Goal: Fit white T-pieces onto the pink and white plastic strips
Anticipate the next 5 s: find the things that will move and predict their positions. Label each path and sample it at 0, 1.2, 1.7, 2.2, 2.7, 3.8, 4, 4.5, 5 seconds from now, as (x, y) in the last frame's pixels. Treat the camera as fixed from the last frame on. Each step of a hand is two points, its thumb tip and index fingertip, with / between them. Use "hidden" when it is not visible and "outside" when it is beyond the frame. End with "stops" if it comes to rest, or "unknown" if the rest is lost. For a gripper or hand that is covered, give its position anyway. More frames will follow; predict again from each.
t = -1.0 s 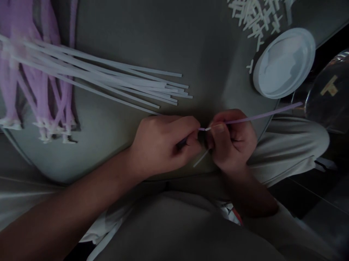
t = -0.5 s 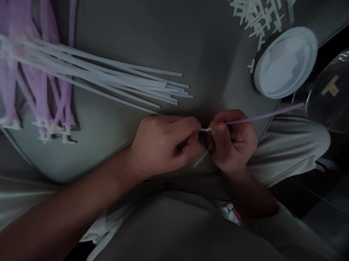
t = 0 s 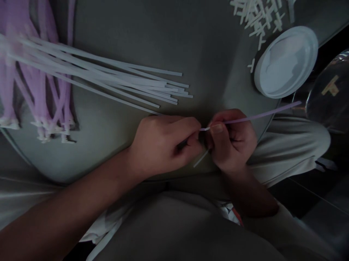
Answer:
pink strip with white T-piece and white strip attached: (233, 122) (232, 122) (231, 122) (235, 122) (247, 123) (262, 126) (264, 123) (260, 123) (258, 127)
loose pink plastic strip: (188, 139) (188, 140) (188, 142) (190, 136) (172, 122) (202, 114) (206, 113) (217, 128) hidden
left hand: (191, 132)/(190, 142) (191, 133)/(190, 142) (193, 134)/(190, 142) (197, 131)/(197, 139) (199, 155)/(204, 132) (200, 119)/(187, 125) (202, 116)/(196, 115) (214, 126)/(212, 135) (215, 130)/(208, 138)
right hand: (209, 124)/(208, 125) (208, 124)/(204, 124) (205, 125)/(202, 127) (217, 123)/(211, 127) (233, 120)/(222, 128) (255, 121)/(237, 123) (251, 116)/(237, 123) (241, 120)/(232, 127) (233, 124)/(228, 134)

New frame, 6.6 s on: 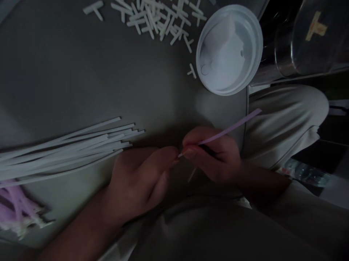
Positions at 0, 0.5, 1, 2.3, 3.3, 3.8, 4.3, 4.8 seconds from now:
left hand: (167, 159)/(174, 167) (173, 157)/(176, 160) (173, 164)/(170, 170) unknown
right hand: (178, 153)/(185, 160) (177, 148)/(181, 156) (183, 149)/(194, 163) unknown

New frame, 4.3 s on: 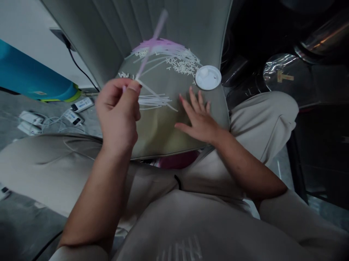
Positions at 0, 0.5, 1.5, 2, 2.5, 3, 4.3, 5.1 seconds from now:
pink strip with white T-piece and white strip attached: (143, 64) (127, 61) (130, 65) (137, 70) (198, 112) (200, 100) (175, 101) (174, 101)
loose pink plastic strip: (125, 88) (108, 84) (108, 87) (115, 89) (167, 117) (158, 112) (147, 113) (148, 113)
left hand: (139, 82)/(135, 92) (123, 83)/(116, 86) (119, 80)/(119, 87) (128, 74)/(126, 90) (184, 115)/(181, 117) (159, 106)/(160, 119) (158, 103)/(154, 115) (159, 103)/(156, 115)
right hand: (173, 125)/(178, 96) (170, 127)/(173, 104) (171, 127)/(173, 103) (176, 120)/(172, 106) (185, 103)/(181, 118) (187, 75)/(184, 106) (151, 85)/(161, 114) (147, 93)/(162, 116)

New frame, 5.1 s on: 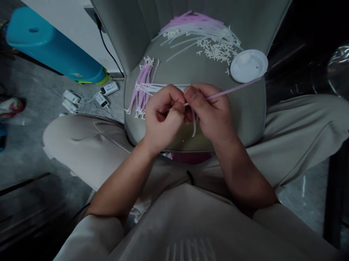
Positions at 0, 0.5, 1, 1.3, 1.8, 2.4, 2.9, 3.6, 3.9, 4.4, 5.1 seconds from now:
pink strip with white T-piece and white strip attached: (210, 97) (209, 96) (207, 98) (211, 96) (212, 97) (213, 99) (211, 97) (211, 98) (212, 98) (233, 84) (230, 88)
loose pink plastic strip: (174, 109) (173, 108) (173, 104) (173, 101) (173, 103) (172, 108) (175, 103) (172, 106) (175, 102) (180, 94) (182, 96)
left hand: (190, 98)/(183, 112) (188, 94)/(182, 109) (192, 94)/(184, 107) (192, 95)/(184, 108) (192, 98)/(188, 109) (196, 102)/(189, 110) (192, 98)/(188, 109) (191, 100)/(184, 111) (189, 103)/(186, 110) (191, 97)/(190, 92) (178, 75)/(175, 79)
right hand: (179, 84)/(189, 114) (179, 82)/(190, 110) (176, 85)/(191, 113) (189, 77)/(190, 108) (186, 81)/(189, 110) (183, 82)/(192, 114) (178, 86)/(193, 111) (182, 82)/(192, 110) (182, 82)/(195, 111) (226, 45)/(215, 98) (219, 59)/(207, 104)

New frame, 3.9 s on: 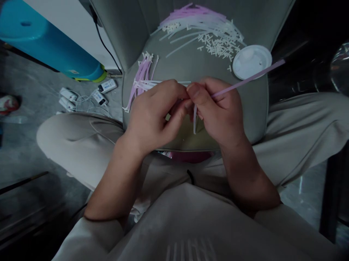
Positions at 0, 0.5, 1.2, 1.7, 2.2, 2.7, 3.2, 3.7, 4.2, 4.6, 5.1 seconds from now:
pink strip with white T-piece and white strip attached: (215, 95) (239, 80) (235, 85) (263, 69) (258, 71) (255, 72) (248, 73) (277, 115) (285, 117) (282, 119) (271, 109)
loose pink plastic strip: (176, 99) (181, 91) (184, 92) (198, 113) (198, 112) (198, 116) (193, 114) stops
left hand: (191, 101)/(187, 109) (193, 94)/(191, 89) (179, 71)/(175, 75) (193, 106)/(196, 98) (197, 117)/(192, 116) (191, 117)/(189, 119) (204, 95)/(207, 94) (240, 145)/(235, 120) (241, 160)/(239, 129) (238, 158)/(237, 125) (221, 123)/(219, 119)
right hand: (183, 77)/(197, 110) (233, 36)/(218, 95) (225, 52)/(209, 102) (273, 15)/(239, 87) (280, 16)/(236, 86) (271, 18)/(236, 88) (254, 51)/(229, 106) (343, 177)/(283, 156) unknown

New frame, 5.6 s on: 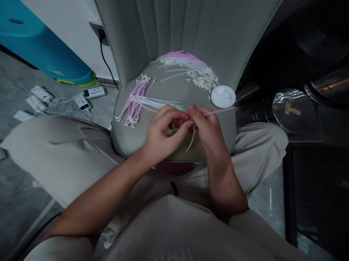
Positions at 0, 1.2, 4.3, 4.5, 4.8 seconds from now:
pink strip with white T-piece and white strip attached: (206, 115) (184, 106) (162, 89) (159, 96) (160, 96)
left hand: (194, 123)/(190, 123) (177, 107)/(170, 107) (158, 90)/(154, 85) (162, 92)/(156, 86) (166, 94)/(157, 88)
right hand: (187, 102)/(187, 121) (220, 100)/(208, 110) unknown

